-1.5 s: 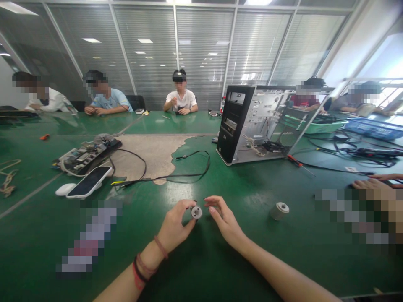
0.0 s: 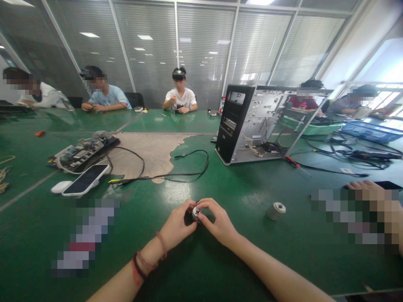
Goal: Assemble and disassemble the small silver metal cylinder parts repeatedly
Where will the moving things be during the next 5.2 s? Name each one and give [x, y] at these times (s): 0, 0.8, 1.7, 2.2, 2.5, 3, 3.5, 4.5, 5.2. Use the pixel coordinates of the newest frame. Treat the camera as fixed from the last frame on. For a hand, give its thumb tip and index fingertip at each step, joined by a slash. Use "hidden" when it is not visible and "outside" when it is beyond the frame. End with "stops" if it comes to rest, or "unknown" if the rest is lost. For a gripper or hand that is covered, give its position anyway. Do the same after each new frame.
silver metal cylinder: [196, 214] [197, 213] [198, 215] [197, 216] [198, 218] [227, 190] [259, 190] [267, 193] [267, 193]
tiny metal insert: hidden [213, 199] hidden hidden hidden [212, 215] [212, 215] [210, 215] [270, 181]
left hand: [195, 222]/[201, 211] [194, 221]/[197, 208] [182, 209]/[187, 208] stops
right hand: [201, 215]/[197, 211] [216, 202]/[213, 200] [206, 222]/[204, 208] [197, 224]/[197, 211] [199, 227]/[197, 213] [226, 195]/[228, 187] [259, 189]/[261, 185] [213, 218]/[211, 216] [273, 184]/[270, 182]

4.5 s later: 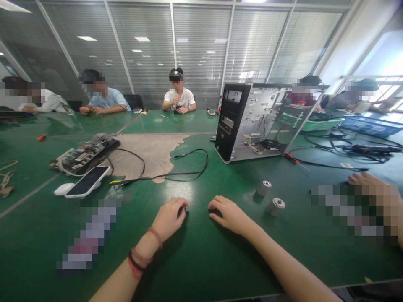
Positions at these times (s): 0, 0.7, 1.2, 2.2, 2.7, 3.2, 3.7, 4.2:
silver metal cylinder: [276, 206] [276, 206] [276, 206] [277, 207] [262, 200] [195, 213] [202, 209] [203, 216]
tiny metal insert: [210, 212] [269, 178] [268, 182] hidden hidden hidden hidden hidden
right hand: [212, 215]/[210, 213] [271, 180]/[269, 179] [271, 183]/[268, 182] [274, 210]/[276, 193] [260, 203]/[267, 192] [198, 203]/[198, 200] [205, 201]/[202, 203] [204, 206]/[200, 211]

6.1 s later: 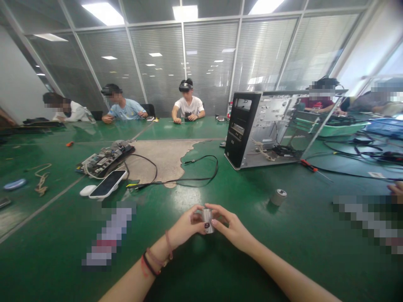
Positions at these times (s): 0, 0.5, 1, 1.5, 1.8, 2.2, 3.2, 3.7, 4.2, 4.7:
tiny metal insert: hidden hidden hidden hidden hidden hidden hidden hidden [233, 199] [256, 208]
left hand: [211, 226]/[207, 214] [210, 227]/[208, 213] [206, 225]/[210, 214] [205, 224]/[209, 215] [212, 229]/[211, 216] [214, 227]/[212, 214] [207, 231]/[210, 220] stops
right hand: [213, 222]/[206, 207] [213, 230]/[209, 205] [214, 232]/[208, 207] [215, 229]/[210, 208] [215, 226]/[211, 208] [217, 221]/[211, 208] [214, 222]/[208, 218] [212, 221]/[208, 221] [237, 202]/[233, 201] [258, 211]/[255, 212]

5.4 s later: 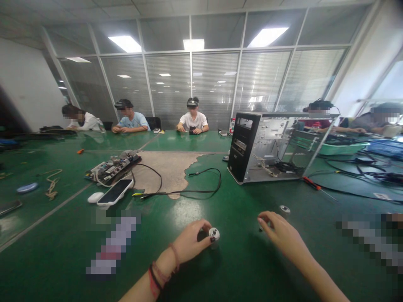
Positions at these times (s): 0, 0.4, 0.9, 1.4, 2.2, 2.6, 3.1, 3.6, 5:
silver metal cylinder: [284, 212] [284, 212] [284, 212] [284, 212] [284, 212] [284, 212] [284, 212] [284, 212] [275, 205]
silver metal cylinder: [214, 237] [214, 237] [217, 234] [288, 216] [299, 230] stops
tiny metal insert: [260, 230] [260, 230] [260, 230] [260, 230] [260, 230] [260, 227] [266, 222] [305, 224] hidden
left hand: [214, 238]/[214, 233] [203, 219]/[208, 224] [206, 224]/[209, 224] [204, 225]/[208, 224] [202, 223]/[206, 222] [201, 224]/[205, 223] stops
right hand: [259, 220]/[258, 219] [218, 240]/[212, 226] [217, 242]/[215, 230] [287, 221]/[288, 213] [300, 230]/[308, 220] [261, 230]/[260, 223] [269, 225]/[268, 225] [307, 225]/[308, 225] [276, 206]/[274, 198]

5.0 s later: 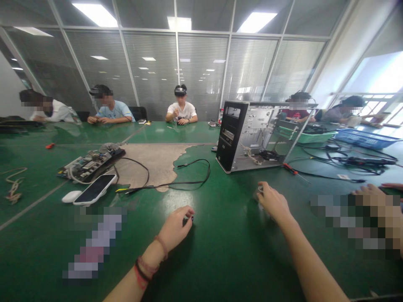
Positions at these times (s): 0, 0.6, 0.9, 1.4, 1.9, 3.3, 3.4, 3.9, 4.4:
silver metal cylinder: [259, 192] [208, 212] [205, 216] [204, 221] [203, 219] [206, 216] [206, 216] [202, 220] [201, 220]
left hand: [191, 218]/[196, 217] [194, 217]/[198, 214] [203, 227]/[205, 218] [206, 228]/[204, 220] [202, 217]/[205, 220] [199, 210]/[205, 228] [199, 211]/[205, 225] [201, 216]/[203, 223] [206, 229]/[206, 217]
right hand: [260, 192]/[259, 185] [212, 219]/[211, 204] [207, 223]/[208, 211] [206, 225]/[203, 209] [208, 229]/[203, 209] [211, 211]/[204, 213] [210, 212]/[205, 213] [203, 230]/[204, 211] [206, 238]/[201, 212]

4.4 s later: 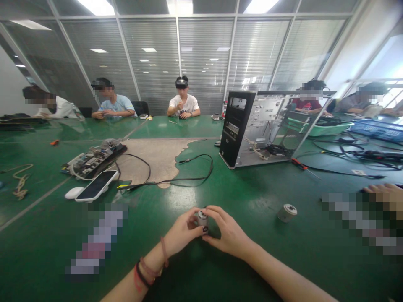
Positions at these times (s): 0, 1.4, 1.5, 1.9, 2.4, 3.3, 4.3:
left hand: [208, 229]/[207, 216] [205, 229]/[209, 219] [203, 230]/[209, 219] [203, 230]/[208, 223] [203, 231]/[207, 224] [195, 226]/[205, 220] [186, 214]/[193, 210]
right hand: [207, 239]/[202, 212] [209, 233]/[204, 212] [208, 232]/[202, 213] [208, 229]/[201, 217] [208, 221]/[203, 220] [219, 231]/[216, 227] [206, 236]/[202, 217]

